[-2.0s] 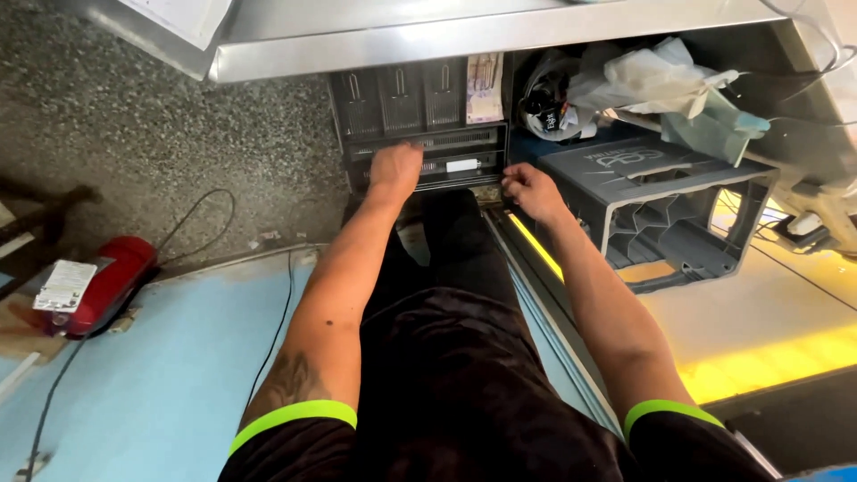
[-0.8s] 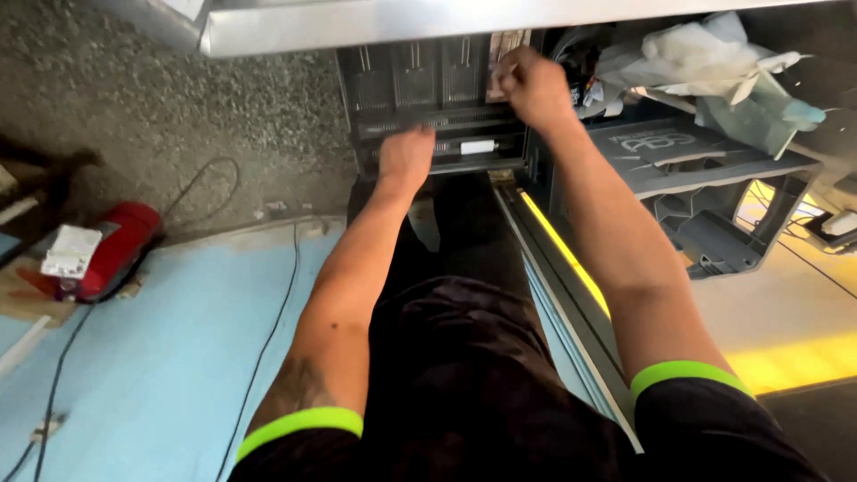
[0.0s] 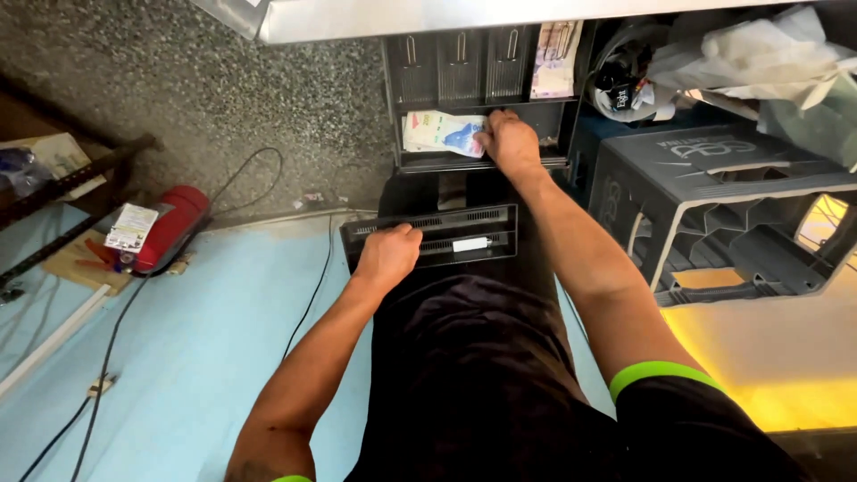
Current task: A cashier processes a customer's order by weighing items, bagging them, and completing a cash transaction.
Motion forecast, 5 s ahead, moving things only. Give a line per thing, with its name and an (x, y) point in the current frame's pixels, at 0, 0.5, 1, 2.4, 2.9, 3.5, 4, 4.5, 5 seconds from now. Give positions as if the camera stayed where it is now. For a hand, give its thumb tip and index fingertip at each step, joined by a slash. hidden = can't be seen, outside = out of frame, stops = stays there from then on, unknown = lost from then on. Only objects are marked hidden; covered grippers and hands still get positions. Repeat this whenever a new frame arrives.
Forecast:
black plastic coin tray: (431, 237) (451, 222) (481, 136) (518, 126) stops
blue 200 banknote: (445, 133) (466, 132) (635, 135) (454, 158) (490, 115) (764, 21) outside outside hidden
pinkish-purple banknote: (554, 60) (554, 60) (554, 60) (547, 55) (615, 126) outside hidden hidden hidden
left hand: (411, 242)/(409, 250) (429, 223)/(426, 232) (454, 142)/(463, 144) (465, 159)/(466, 156) (502, 118)/(507, 110) (764, 31)/(761, 24) (795, 0)/outside outside (518, 27)/outside
right hand: (478, 138)/(493, 130) (502, 131)/(510, 129) (671, 147)/(660, 130) (557, 75)/(556, 71) (618, 138)/(629, 128) (804, 32)/outside outside outside unknown

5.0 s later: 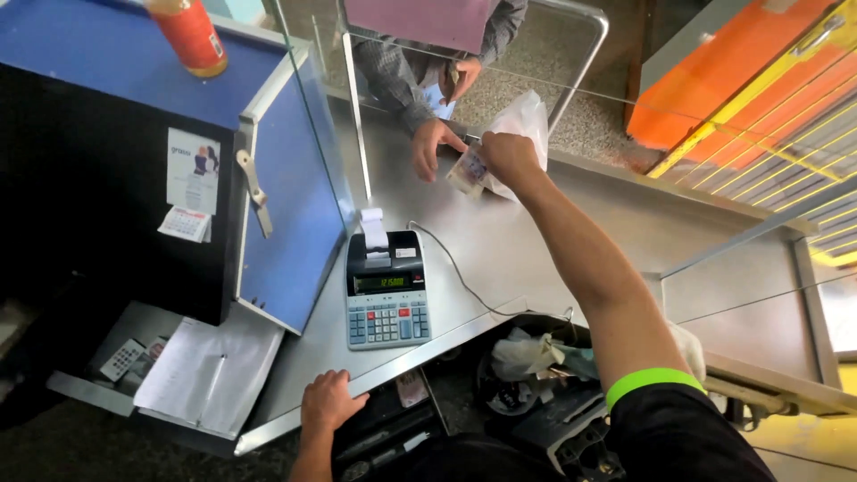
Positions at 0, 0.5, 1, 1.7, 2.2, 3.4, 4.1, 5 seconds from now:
pinkish-purple banknote: (470, 173) (476, 131) (457, 102) (457, 102) (457, 102) hidden hidden hidden
left hand: (369, 395)/(346, 389) (366, 394)/(343, 386) (365, 391)/(344, 380) (366, 392)/(343, 378) (366, 393)/(345, 373) (367, 392)/(351, 374) (360, 390)/(351, 372) (350, 403)/(340, 385)
right hand: (486, 149)/(492, 151) (458, 145)/(471, 139) (448, 346)/(448, 331) (440, 332)/(447, 325) (439, 317)/(451, 322) (430, 409)/(429, 414) (438, 404)/(430, 399) (433, 375)/(438, 364)

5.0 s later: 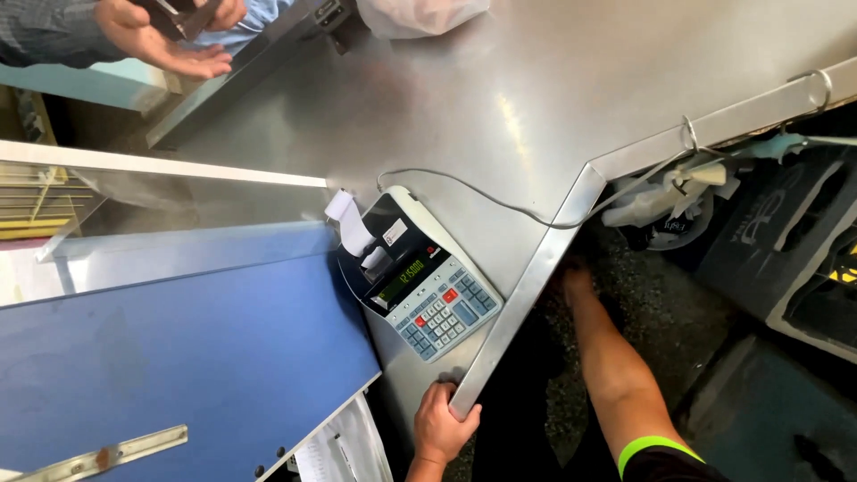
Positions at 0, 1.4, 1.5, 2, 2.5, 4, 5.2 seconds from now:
left hand: (477, 408)/(456, 395) (479, 391)/(458, 381) (478, 393)/(458, 382) (475, 394)/(456, 379) (485, 401)/(463, 389) (487, 386)/(462, 372) (485, 384)/(461, 373)
right hand: (563, 272)/(562, 255) (541, 321)/(536, 312) (536, 319)/(532, 309) (543, 325)/(542, 314) (610, 276)/(607, 264) (536, 195)/(567, 189) (528, 195)/(558, 186)

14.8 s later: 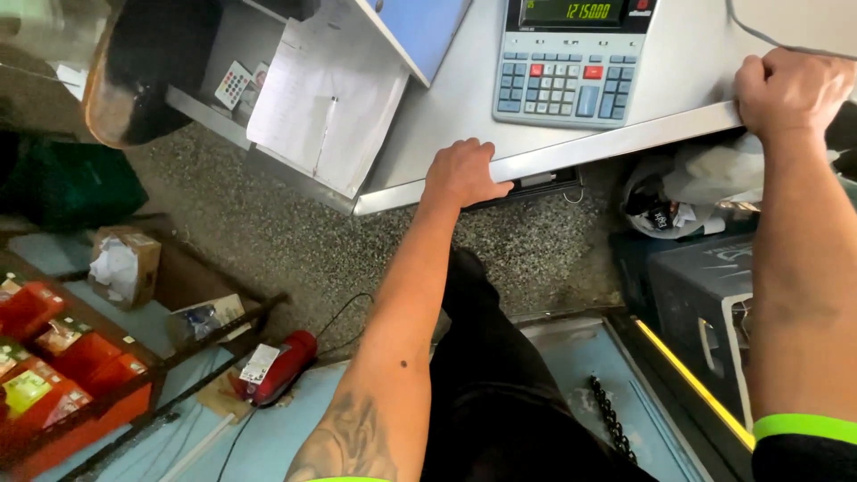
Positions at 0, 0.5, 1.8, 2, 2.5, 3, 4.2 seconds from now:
left hand: (513, 185)/(487, 165) (509, 184)/(486, 162) (507, 170)/(489, 146) (511, 176)/(483, 149) (512, 181)/(479, 167) (519, 177)/(484, 164) (514, 176)/(488, 155)

